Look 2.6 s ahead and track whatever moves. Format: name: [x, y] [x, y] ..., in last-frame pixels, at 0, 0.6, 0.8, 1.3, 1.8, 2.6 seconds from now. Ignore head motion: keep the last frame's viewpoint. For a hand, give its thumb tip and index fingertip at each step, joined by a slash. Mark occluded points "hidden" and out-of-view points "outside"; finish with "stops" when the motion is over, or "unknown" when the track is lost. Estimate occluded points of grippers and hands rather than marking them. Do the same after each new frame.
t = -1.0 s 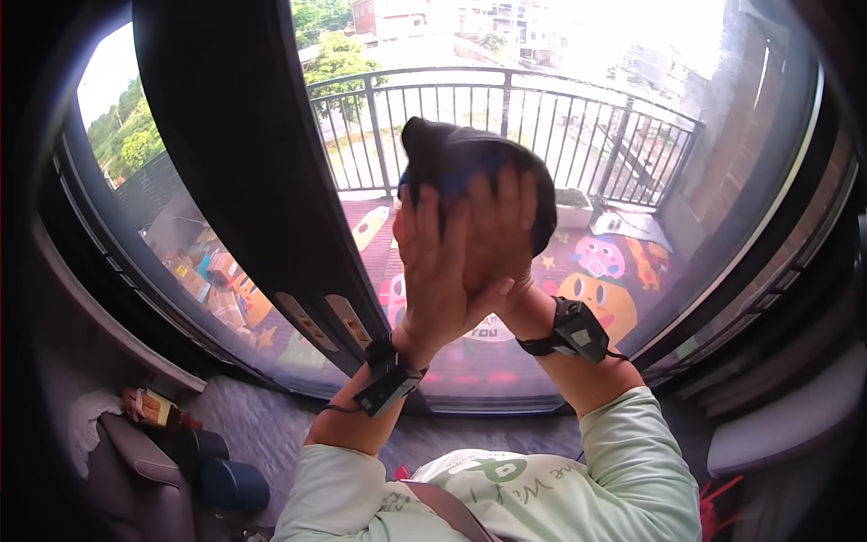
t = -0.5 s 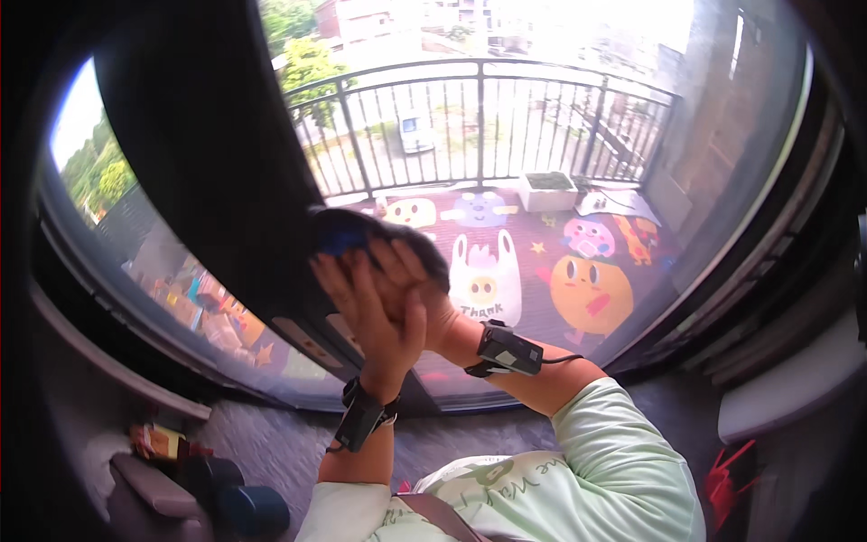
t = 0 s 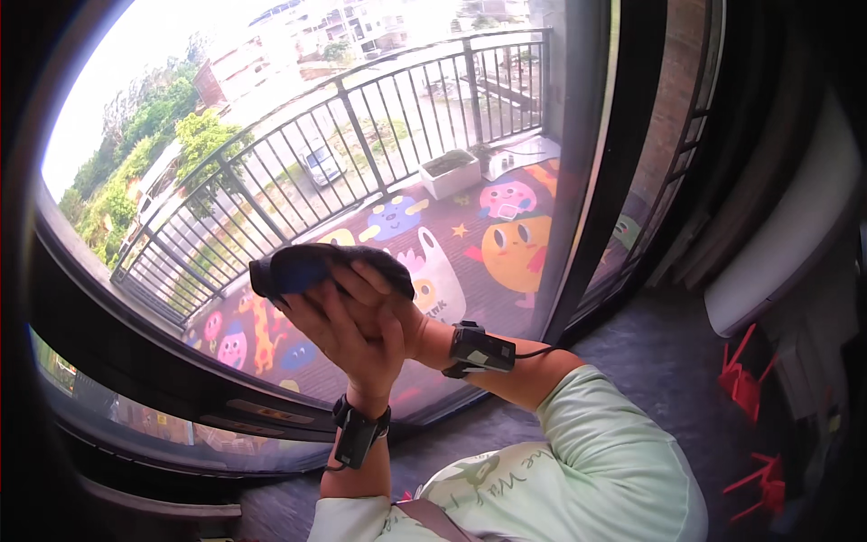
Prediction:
dark grey and blue cleaning cloth: [329, 272] [513, 187] [533, 181] [559, 165] [589, 170] [620, 80]
black-framed sliding glass door: [332, 224] [475, 147] [490, 137] [534, 119] [586, 128] [567, 109]
left hand: [382, 311]/[317, 281] [558, 223]/[524, 186] [575, 217]/[555, 183] [602, 208]/[582, 173] [631, 197]/[597, 169] [630, 150]/[621, 119]
right hand: [332, 324]/[298, 300] [502, 245]/[491, 208] [526, 235]/[516, 199] [556, 224]/[551, 191] [595, 227]/[581, 211] [606, 130]/[605, 97]

